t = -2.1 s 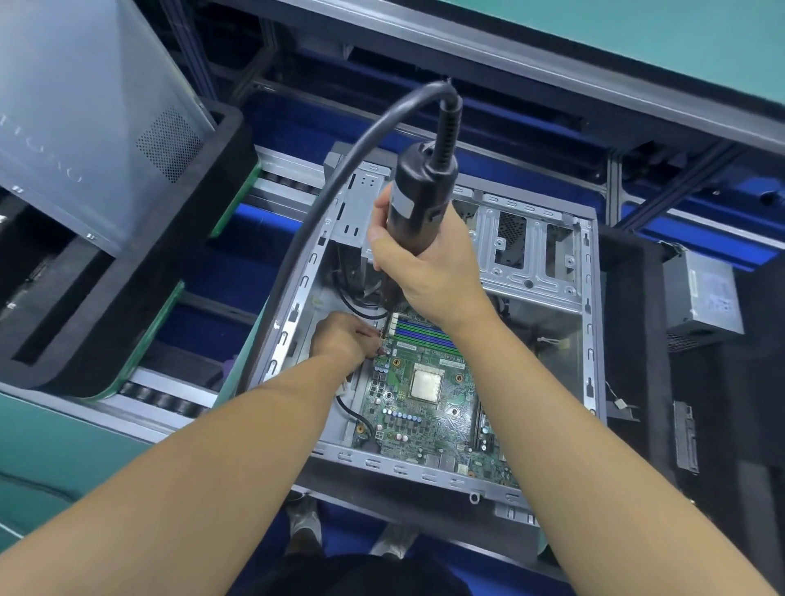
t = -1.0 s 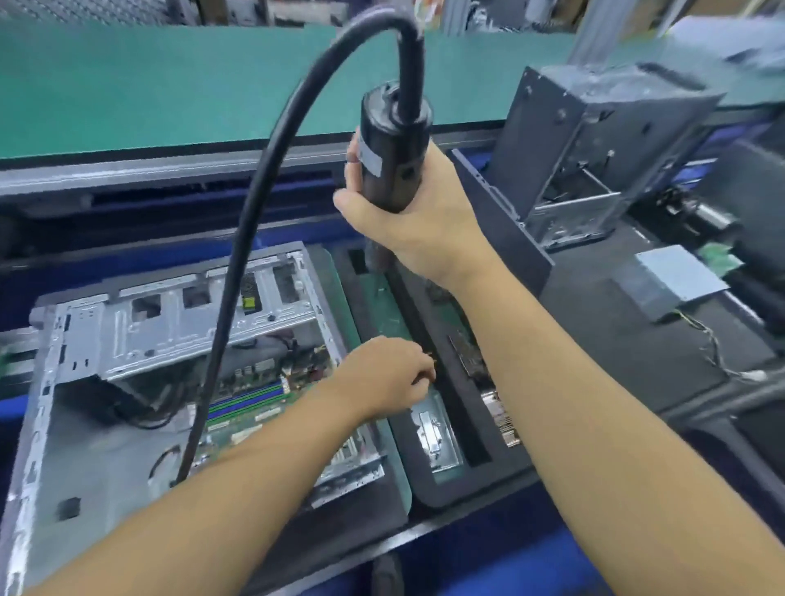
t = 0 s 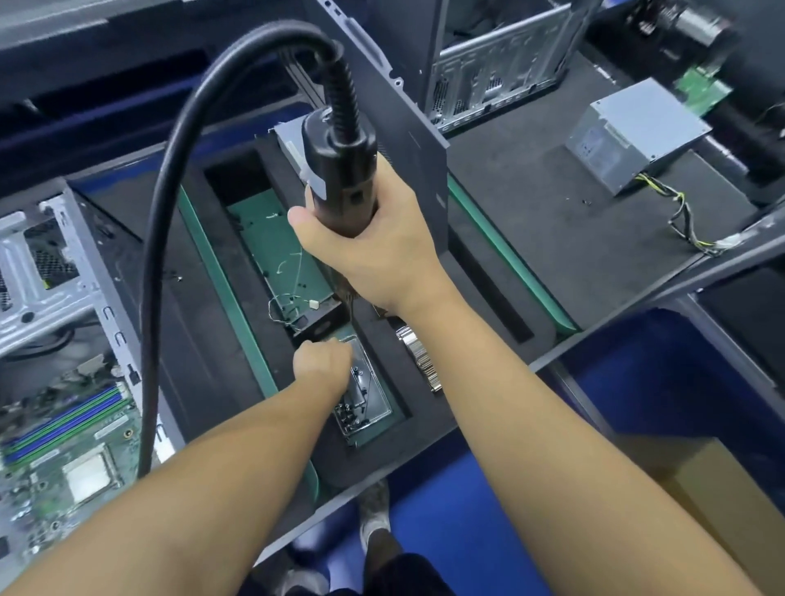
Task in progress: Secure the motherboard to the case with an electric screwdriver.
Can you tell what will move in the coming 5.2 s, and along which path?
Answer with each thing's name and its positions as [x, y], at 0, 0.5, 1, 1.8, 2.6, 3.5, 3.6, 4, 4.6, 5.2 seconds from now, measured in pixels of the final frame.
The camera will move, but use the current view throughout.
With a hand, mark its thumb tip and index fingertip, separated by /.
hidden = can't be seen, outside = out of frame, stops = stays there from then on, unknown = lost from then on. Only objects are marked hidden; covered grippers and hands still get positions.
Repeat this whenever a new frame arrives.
black electric screwdriver: [343, 203] [330, 208] hidden hidden hidden outside outside outside outside outside
small screw: hidden hidden hidden hidden [53, 428] [53, 435] [54, 434] [66, 424] [106, 392] hidden
left hand: [319, 370]/[334, 362] [337, 360]/[335, 351] [188, 333]/[179, 338] [2, 470]/outside [53, 444]/[48, 431] [71, 444]/[39, 441] [74, 443]/[40, 440] [83, 432]/[56, 428] [119, 398]/[100, 404] [148, 392]/[136, 391]
right hand: [298, 213]/[317, 186] [281, 219]/[294, 184] unknown

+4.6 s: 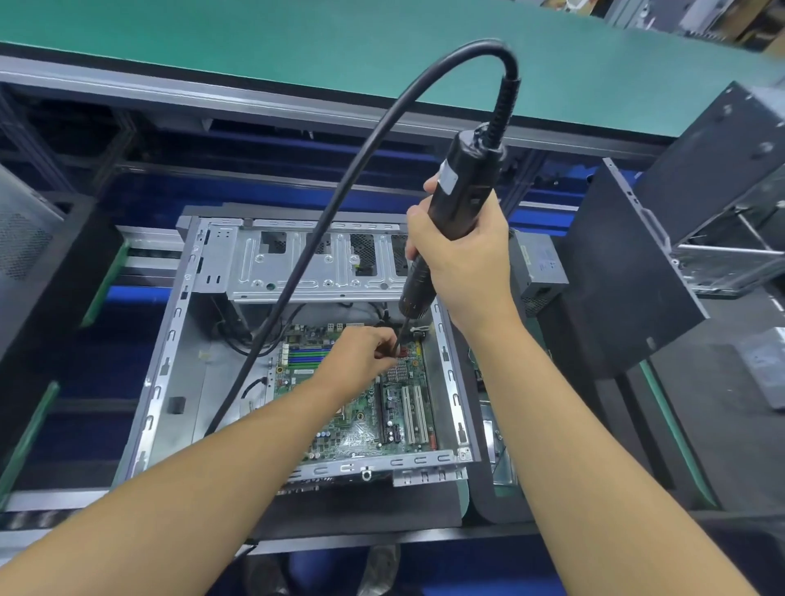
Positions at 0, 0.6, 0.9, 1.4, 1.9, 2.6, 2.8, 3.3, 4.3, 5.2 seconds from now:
black electric screwdriver: [453, 215] [451, 237] [460, 248] [438, 258] [430, 259] [406, 257] [414, 253] [431, 257] [415, 225] [626, 288]
left hand: [397, 362]/[391, 360] [400, 367]/[397, 362] [418, 357]/[411, 348] [418, 355]/[408, 347] [415, 356]/[406, 349] [376, 355]/[386, 350] [384, 351]/[388, 347] [382, 347]/[390, 346] [364, 321]/[383, 334] [511, 396]/[517, 408]
right hand: [411, 202]/[425, 178] [411, 228]/[426, 214] [426, 242]/[441, 227] [405, 254]/[421, 239] [398, 256]/[419, 247] [374, 260]/[391, 243] [383, 254]/[403, 242] [400, 252]/[424, 250] [379, 224]/[397, 210] [595, 288]/[613, 278]

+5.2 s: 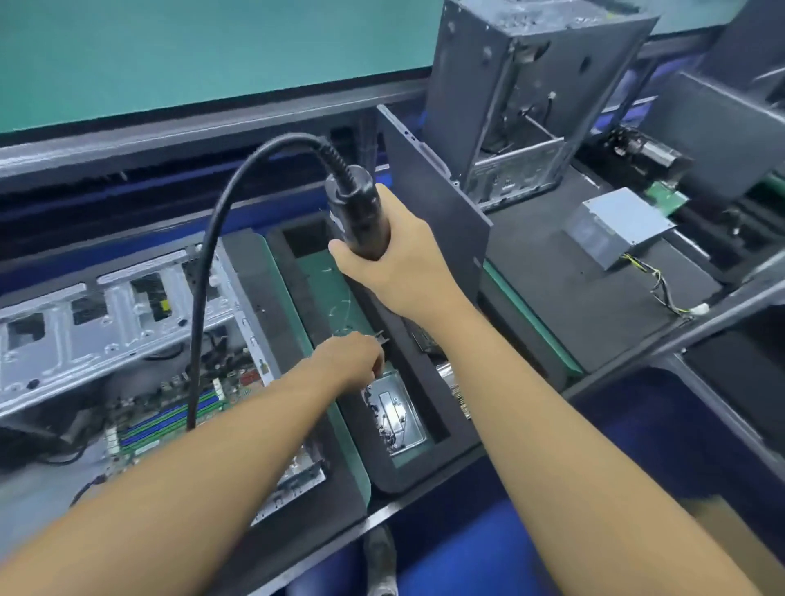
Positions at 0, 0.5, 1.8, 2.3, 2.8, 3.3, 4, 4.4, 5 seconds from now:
black electric screwdriver: [364, 234] [407, 253] [430, 272] [430, 272] [409, 266] [243, 137] outside outside outside
small screw: hidden hidden hidden hidden hidden hidden [114, 380] [143, 379] [130, 384]
left hand: [367, 367]/[380, 375] [381, 399]/[381, 393] [369, 394]/[378, 392] [377, 401]/[381, 395] [386, 393]/[392, 390] [311, 307]/[320, 305] [103, 391]/[112, 375] [142, 390]/[142, 377] [128, 396]/[135, 370]
right hand: [334, 246]/[350, 228] [382, 263]/[393, 241] [409, 277]/[421, 267] [406, 277]/[422, 270] [381, 273]/[394, 259] [195, 154]/[216, 133] outside outside outside

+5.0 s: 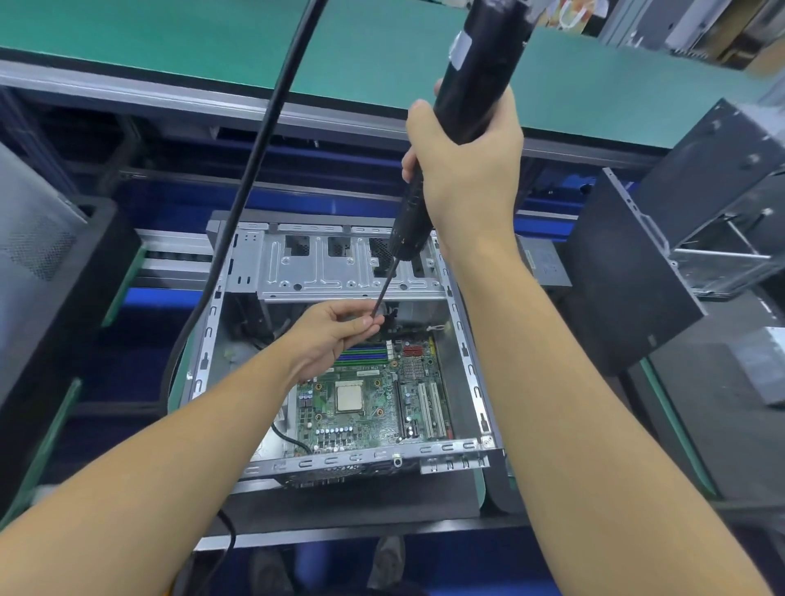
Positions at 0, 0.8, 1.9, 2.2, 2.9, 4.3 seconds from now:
black electric screwdriver: [456, 123] [453, 134] [443, 154] [445, 150] [454, 157] [450, 168]
right hand: [417, 113]/[440, 113] [411, 123]/[431, 114] [399, 130]/[419, 109] [403, 131]/[424, 113] [415, 138]/[436, 125] [408, 148]/[431, 135]

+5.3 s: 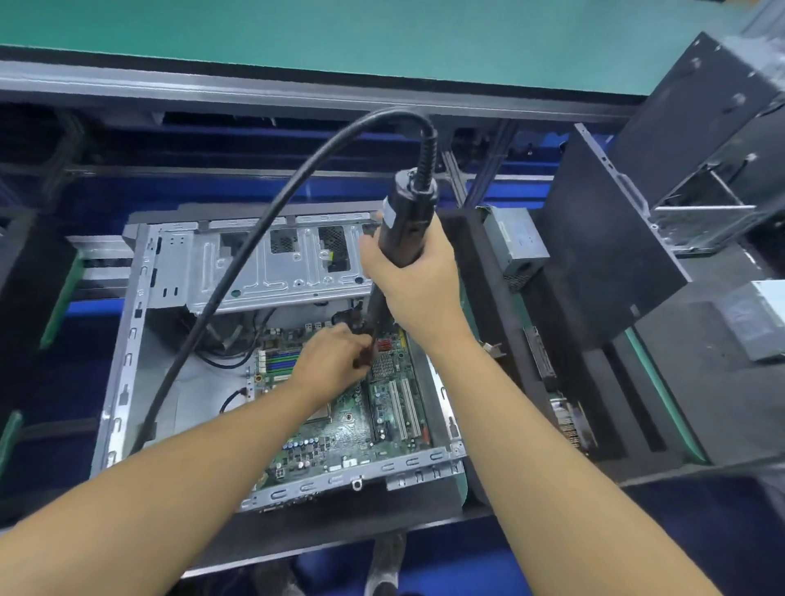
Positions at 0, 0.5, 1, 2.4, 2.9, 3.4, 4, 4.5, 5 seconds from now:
black electric screwdriver: [399, 246] [380, 248] [385, 252] [372, 256] [483, 113] [656, 274] [616, 319] [619, 331] [609, 339]
left hand: [368, 367]/[370, 358] [364, 365]/[361, 360] [366, 358]/[362, 354] [344, 370]/[342, 341] [423, 285]/[427, 296] [505, 388]/[507, 399] [482, 414]/[486, 419] [489, 429]/[492, 423] [491, 424]/[495, 424]
right hand: [362, 235]/[380, 222] [345, 246]/[364, 232] [347, 249]/[364, 231] [337, 257]/[349, 247] [423, 115]/[443, 92] [612, 264]/[638, 250] [588, 313]/[598, 304] [589, 323]/[604, 315] [581, 332]/[595, 322]

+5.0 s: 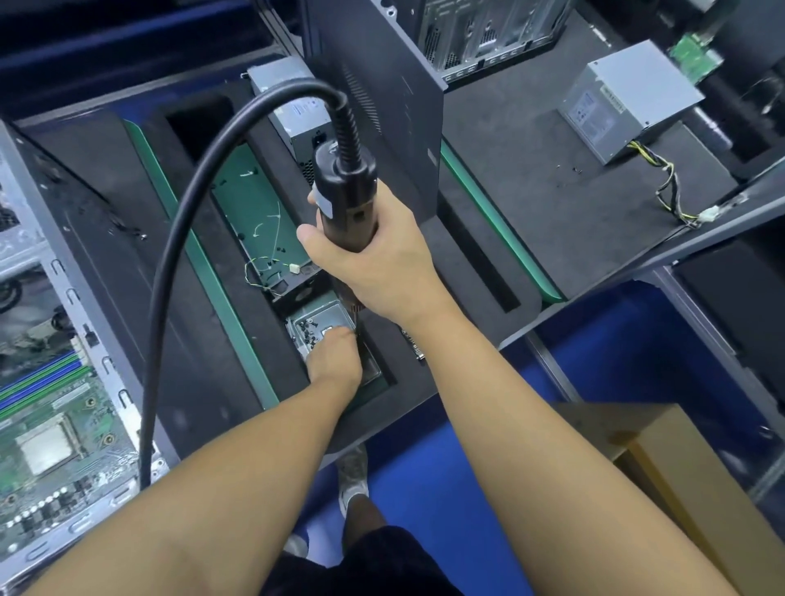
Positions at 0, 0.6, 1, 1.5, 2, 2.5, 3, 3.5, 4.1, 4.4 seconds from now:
black electric screwdriver: [348, 224] hidden hidden hidden outside outside outside outside outside outside
small screw: hidden hidden hidden [62, 400] [80, 400] [95, 392] [88, 389] [82, 380] [88, 381] [65, 378]
left hand: [339, 351]/[348, 347] [285, 244]/[272, 244] outside [64, 406]/[51, 407] [101, 410]/[69, 413] [103, 406]/[86, 399] [100, 399]/[83, 395] [90, 389]/[74, 385] [96, 393]/[84, 385] [70, 394]/[62, 381]

